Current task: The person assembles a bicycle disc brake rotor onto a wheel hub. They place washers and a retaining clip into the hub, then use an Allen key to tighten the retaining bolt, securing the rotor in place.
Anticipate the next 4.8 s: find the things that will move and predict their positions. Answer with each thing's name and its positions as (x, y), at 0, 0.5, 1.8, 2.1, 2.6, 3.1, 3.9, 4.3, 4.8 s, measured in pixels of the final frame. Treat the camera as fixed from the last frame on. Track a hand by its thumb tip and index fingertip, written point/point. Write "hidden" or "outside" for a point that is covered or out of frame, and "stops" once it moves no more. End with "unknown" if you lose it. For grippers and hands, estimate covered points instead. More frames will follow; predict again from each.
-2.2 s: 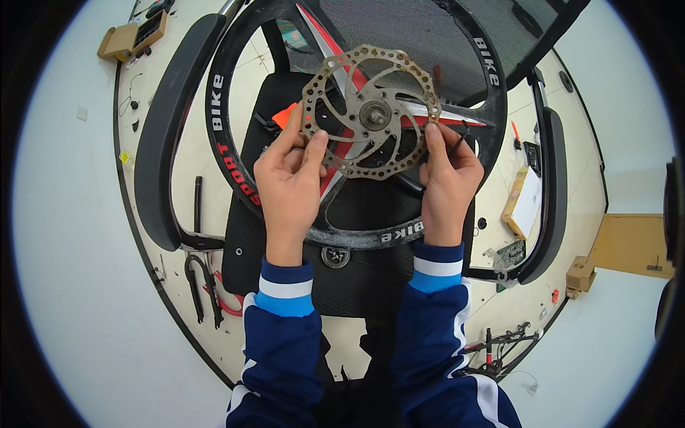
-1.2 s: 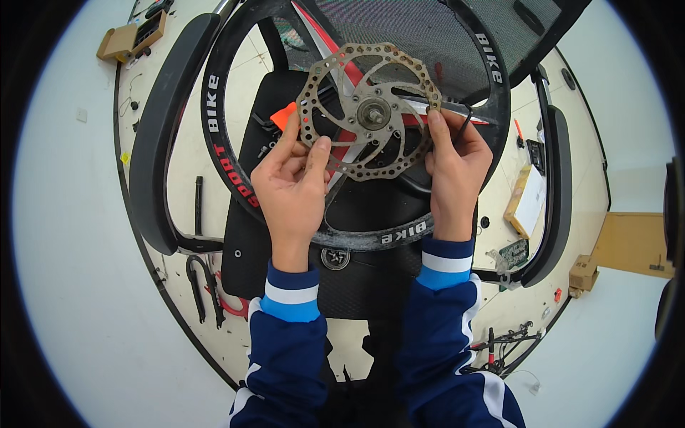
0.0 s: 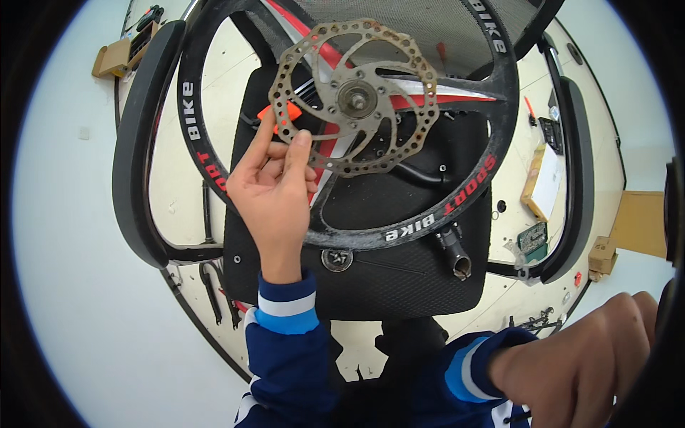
black Allen key: (518, 417) (550, 414) (462, 157) (470, 141) (475, 143) (474, 142) (511, 141) (499, 185) (481, 165)
left hand: (304, 135)/(272, 107) (318, 134)/(284, 107) (306, 138)/(283, 114) (307, 136)/(281, 112) (310, 133)/(299, 115) (308, 134)/(306, 120) (301, 162)/(306, 176) (339, 251)/(332, 244) (348, 247)/(338, 251)

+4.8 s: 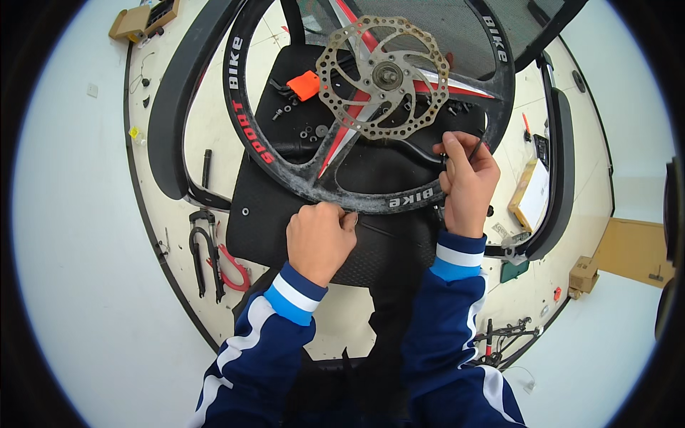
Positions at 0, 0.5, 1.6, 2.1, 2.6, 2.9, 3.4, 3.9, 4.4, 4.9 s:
black Allen key: (476, 147) (477, 153) (456, 132) (490, 132) (474, 125) (451, 120) (447, 118) (442, 119) (441, 119) (437, 129)
small metal bolt: hidden (352, 217) (401, 104) (421, 130) (421, 135) (396, 128) (395, 121) (394, 124) (393, 115) (394, 104)
left hand: (349, 214)/(339, 218) (347, 223)/(344, 220) (391, 113)/(391, 104) (406, 135)/(409, 126) (408, 141)/(410, 130) (388, 138)/(388, 124) (387, 133)/(389, 114) (389, 136)/(388, 122) (382, 120)/(388, 105) (379, 113)/(383, 98)
right hand: (448, 135)/(447, 137) (451, 135)/(448, 136) (436, 108)/(430, 123) (532, 115)/(487, 117) (508, 110)/(479, 113) (438, 117)/(430, 112) (439, 109)/(427, 107) (443, 106)/(430, 108) (421, 114)/(416, 107) (407, 117)/(406, 101)

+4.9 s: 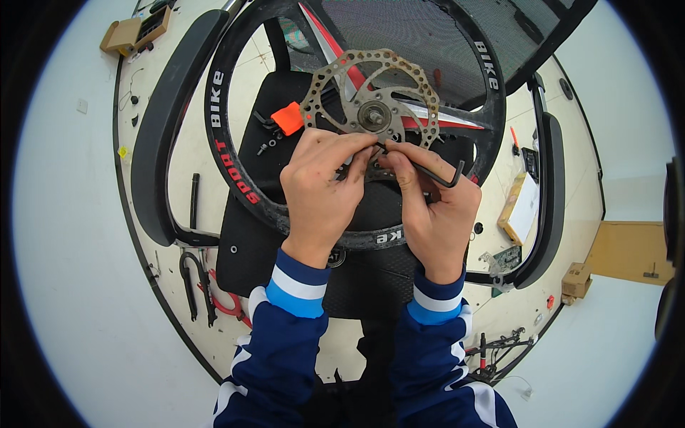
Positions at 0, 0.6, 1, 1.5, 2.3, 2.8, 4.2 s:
black Allen key: (425, 171) (420, 173) (412, 177) (424, 171) (414, 172) (416, 170) (454, 123)
small metal bolt: (380, 143) (378, 138) (373, 139) (379, 140) (372, 138) (375, 138) (343, 128)
left hand: (365, 153)/(369, 139) (368, 150)/(372, 129) (363, 151)/(364, 133) (366, 148)/(368, 129) (362, 150)/(362, 131) (367, 150)/(364, 134) (344, 136)/(339, 121)
right hand: (394, 160)/(393, 141) (391, 162)/(393, 147) (385, 161)/(384, 142) (399, 159)/(397, 142) (386, 157)/(387, 139) (393, 156)/(392, 140) (428, 121)/(419, 136)

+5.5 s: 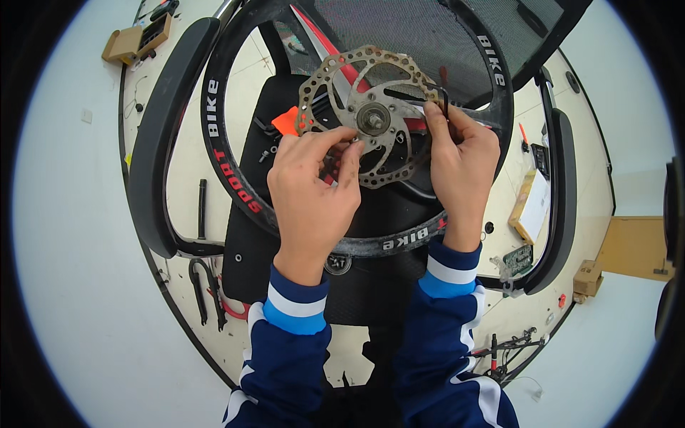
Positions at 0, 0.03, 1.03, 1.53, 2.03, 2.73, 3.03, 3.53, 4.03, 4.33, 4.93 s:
black Allen key: (446, 112) (446, 113) (447, 115) (449, 115) (442, 167) (413, 178) (417, 165) (419, 167) (419, 161) (413, 163) (411, 160)
small metal bolt: (358, 138) (358, 138) (361, 135) (377, 143) (378, 141) (376, 144) (380, 145) (381, 144) (382, 143) (383, 143) hidden
left hand: (357, 149)/(352, 135) (357, 148)/(352, 134) (359, 146)/(355, 132) (368, 152)/(370, 133) (374, 153)/(373, 136) (364, 159)/(371, 136) (363, 158)/(373, 137) (372, 158)/(374, 139) (370, 159)/(370, 139) (371, 160)/(372, 141) (373, 163)/(375, 140)
right hand: (432, 109)/(435, 107) (432, 108)/(436, 106) (433, 109)/(433, 118) (432, 109)/(434, 113) (436, 149)/(415, 142) (382, 158)/(383, 142) (387, 158)/(389, 143) (381, 153)/(397, 144) (386, 157)/(394, 141) (384, 150)/(393, 131) (380, 156)/(388, 135)

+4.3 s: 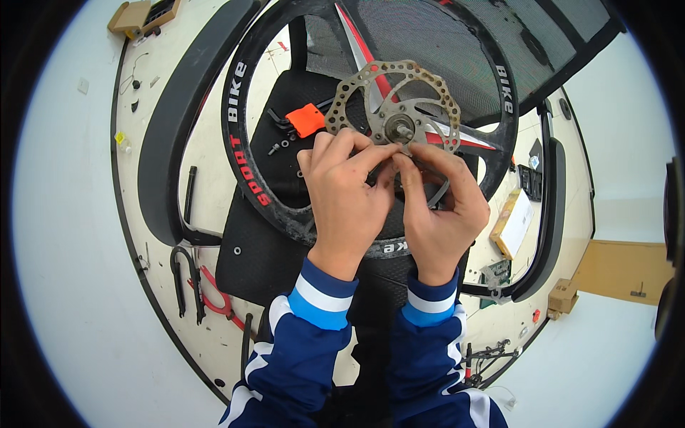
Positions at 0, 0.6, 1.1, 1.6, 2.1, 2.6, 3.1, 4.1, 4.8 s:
black Allen key: (431, 173) (430, 170) (437, 166) (421, 144) (443, 138) (437, 149) (450, 150) (434, 184) (425, 179)
left hand: (386, 166)/(391, 147) (388, 169)/(394, 147) (389, 168)/(400, 145) (380, 152)/(386, 138) (401, 148)/(406, 133) (407, 154)/(412, 144) (408, 156)/(416, 143) (386, 169)/(392, 151) (386, 165)/(393, 148)
right hand: (406, 158)/(418, 141) (402, 163)/(413, 144) (409, 161)/(420, 146) (409, 259)/(424, 237) (381, 366)/(393, 349) (415, 387)/(420, 345) (413, 378)/(433, 356) (406, 166)/(421, 150) (404, 163)/(418, 155)

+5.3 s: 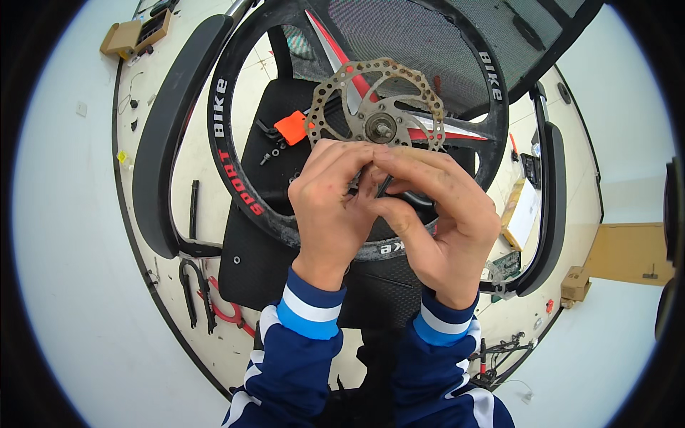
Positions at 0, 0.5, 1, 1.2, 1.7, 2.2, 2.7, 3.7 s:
black Allen key: (385, 182) (410, 161) (405, 159) (393, 175) (365, 187) (390, 151) (396, 231) (394, 197)
left hand: (371, 171)/(379, 149) (371, 169)/(388, 146) (364, 173)/(388, 145) (365, 178)/(382, 153) (364, 185)/(375, 154) (366, 173)/(384, 152) (345, 246)/(347, 234) (328, 160)/(328, 168)
right hand: (376, 201)/(388, 153) (394, 173)/(404, 160) (403, 177)/(405, 142) (396, 192)/(383, 148) (368, 205)/(355, 172) (385, 168)/(386, 126) (404, 219)/(405, 208) (413, 174)/(409, 175)

